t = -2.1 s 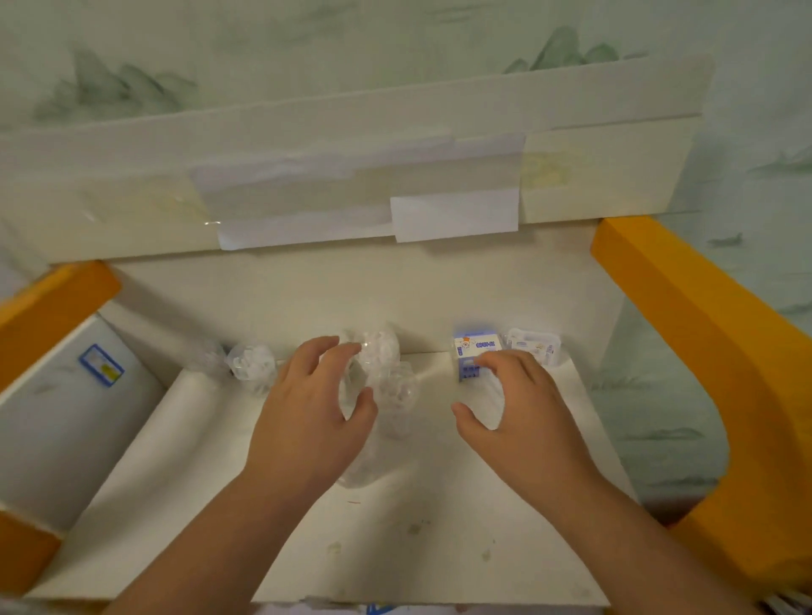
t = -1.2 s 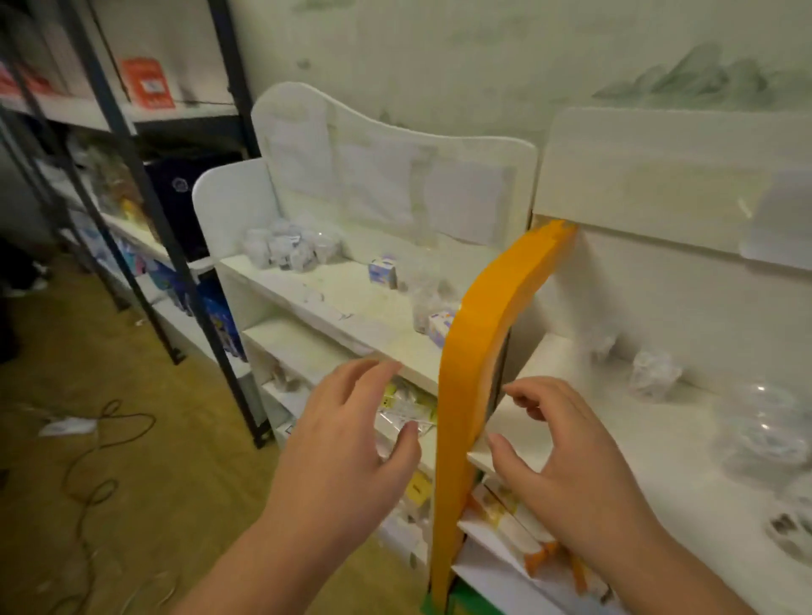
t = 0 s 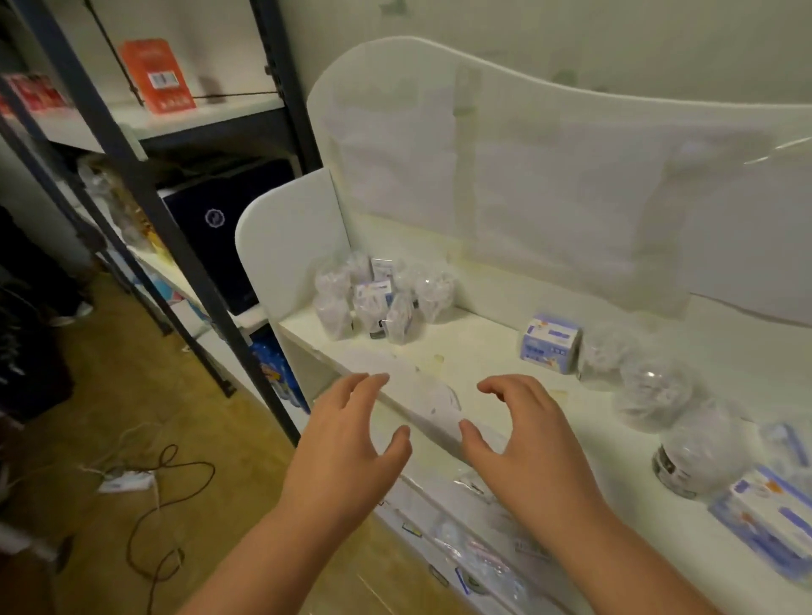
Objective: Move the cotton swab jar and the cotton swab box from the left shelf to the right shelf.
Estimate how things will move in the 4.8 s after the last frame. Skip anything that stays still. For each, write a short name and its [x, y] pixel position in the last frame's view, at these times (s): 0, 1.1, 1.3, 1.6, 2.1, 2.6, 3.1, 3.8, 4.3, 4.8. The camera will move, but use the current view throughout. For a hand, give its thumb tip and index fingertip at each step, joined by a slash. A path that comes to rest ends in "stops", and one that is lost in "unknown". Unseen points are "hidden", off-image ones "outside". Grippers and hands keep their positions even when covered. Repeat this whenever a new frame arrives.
cotton swab jar with black label: [372, 311] [382, 303] [384, 308] [405, 319] [587, 517] hidden hidden outside outside outside
flat clear cotton swab box: [401, 317] [405, 314] [409, 318] [459, 324] outside hidden hidden hidden hidden hidden
left hand: [409, 426]/[387, 367] [376, 331]/[391, 299] [384, 331]/[388, 299] [411, 336]/[415, 299] [607, 580]/[631, 491] unknown
right hand: [466, 426]/[474, 389] [402, 336]/[405, 310] [409, 336]/[411, 309] [458, 341]/[462, 311] outside unknown

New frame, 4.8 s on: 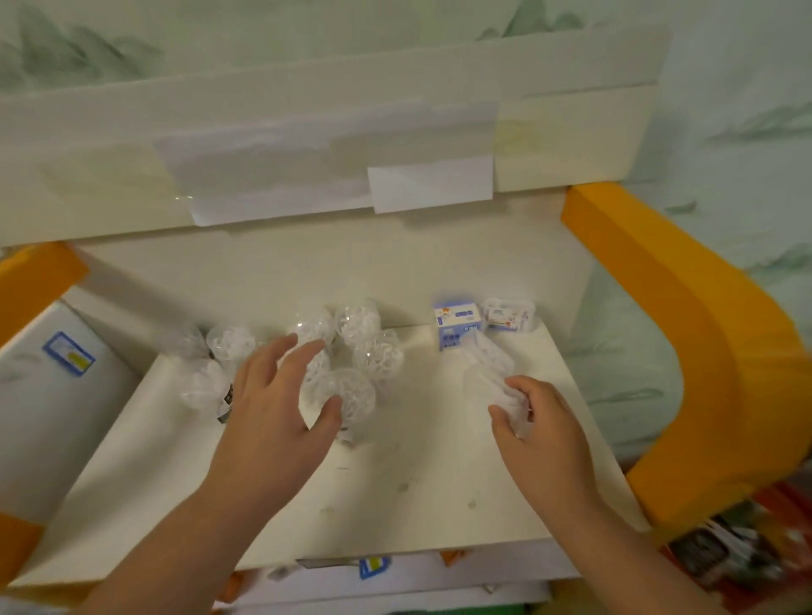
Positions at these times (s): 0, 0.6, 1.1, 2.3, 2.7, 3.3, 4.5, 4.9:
left hand: [333, 403]/[318, 345] [345, 416]/[332, 357] [118, 506]/[76, 442] outside outside outside outside outside
right hand: [493, 411]/[505, 385] [479, 427]/[496, 383] [209, 495]/[209, 444] outside outside outside outside outside

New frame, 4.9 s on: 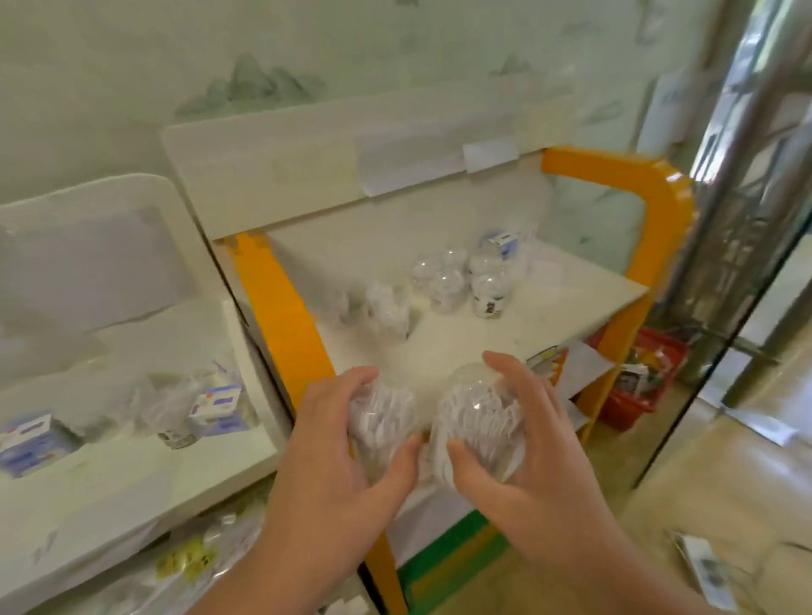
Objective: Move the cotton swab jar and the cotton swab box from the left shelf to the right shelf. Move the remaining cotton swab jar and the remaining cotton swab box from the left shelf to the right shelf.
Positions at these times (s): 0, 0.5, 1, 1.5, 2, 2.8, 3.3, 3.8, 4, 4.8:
small clear cotton swab jar: [382, 425] [444, 337] [411, 337] [375, 342] [357, 323] stops
round domed cotton swab jar: [476, 425] [516, 341] [453, 315] stops
left hand: [425, 451]/[385, 377] [467, 351]/[443, 304] [425, 354]/[402, 314] [390, 344]/[360, 322] [381, 332]/[335, 308] [398, 419]/[337, 402] outside outside outside outside
right hand: [448, 462]/[481, 361] [492, 350]/[528, 292] [448, 323]/[458, 277] [457, 327]/[458, 282] [477, 318]/[468, 274] [410, 371]/[382, 345] [248, 537]/[202, 508] outside outside outside

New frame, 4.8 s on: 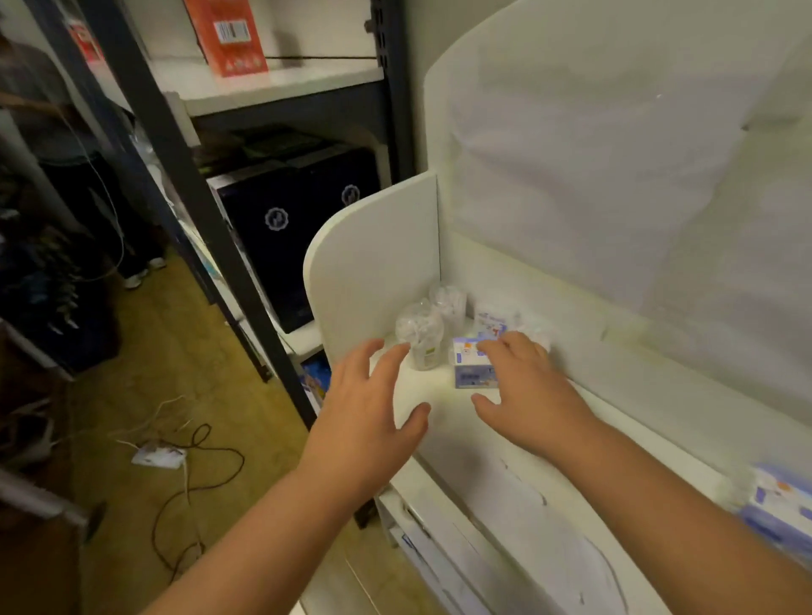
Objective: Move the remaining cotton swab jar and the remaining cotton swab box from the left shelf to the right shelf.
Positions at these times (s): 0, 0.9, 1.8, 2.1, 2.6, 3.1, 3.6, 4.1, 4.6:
round domed cotton swab jar: [421, 335] [424, 335] outside hidden hidden hidden hidden hidden hidden
blue and white cotton swab box: [476, 361] [469, 383] hidden hidden hidden hidden hidden hidden hidden
left hand: [430, 404]/[406, 336] [430, 354]/[421, 298] unknown
right hand: [476, 393]/[479, 346] [454, 398]/[474, 372] unknown

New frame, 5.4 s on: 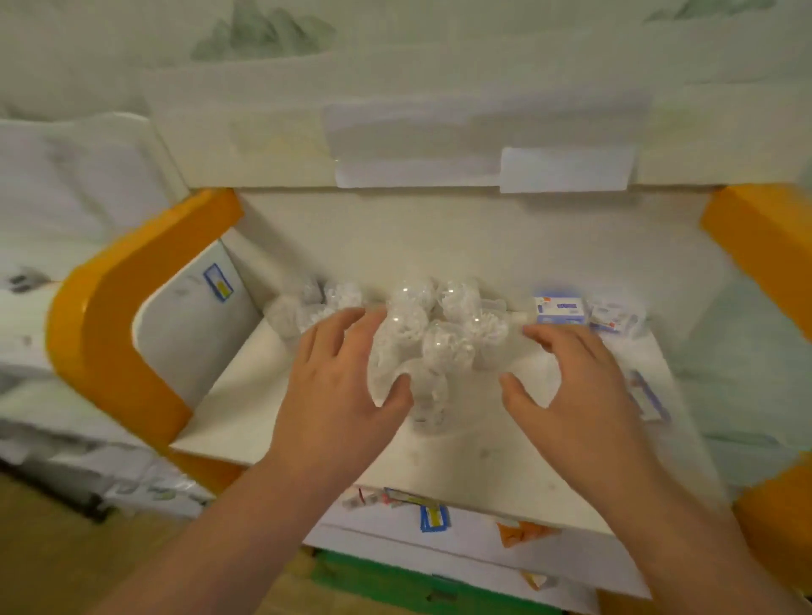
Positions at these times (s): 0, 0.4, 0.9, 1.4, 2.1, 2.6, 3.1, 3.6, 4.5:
cotton swab jar with black label: [22, 279] [22, 279] [22, 279] [22, 279] [22, 279] [19, 276] [17, 280] outside outside
left hand: [403, 376]/[380, 310] [134, 412]/[86, 346] outside outside outside outside outside outside outside
right hand: [506, 378]/[521, 330] [216, 392]/[219, 337] outside outside outside outside outside outside outside

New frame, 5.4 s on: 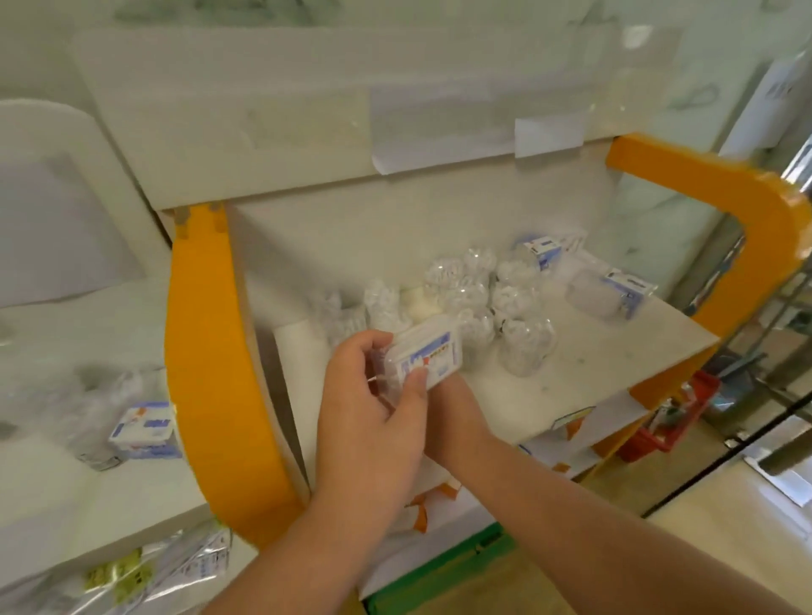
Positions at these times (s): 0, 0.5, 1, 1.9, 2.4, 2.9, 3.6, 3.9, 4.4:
clear cotton swab box with printed label: [421, 356] [502, 303] [663, 303] [615, 297] [625, 286] [625, 286] hidden hidden hidden
left hand: [425, 370]/[403, 337] [487, 319]/[472, 292] [649, 316]/[633, 288] [594, 310]/[578, 293] [605, 312]/[578, 275] [569, 304]/[521, 260] unknown
right hand: [397, 395]/[391, 390] [478, 401]/[479, 357] [723, 348]/[727, 313] [724, 335]/[709, 307] [733, 328]/[713, 297] [613, 301]/[595, 264] outside outside outside

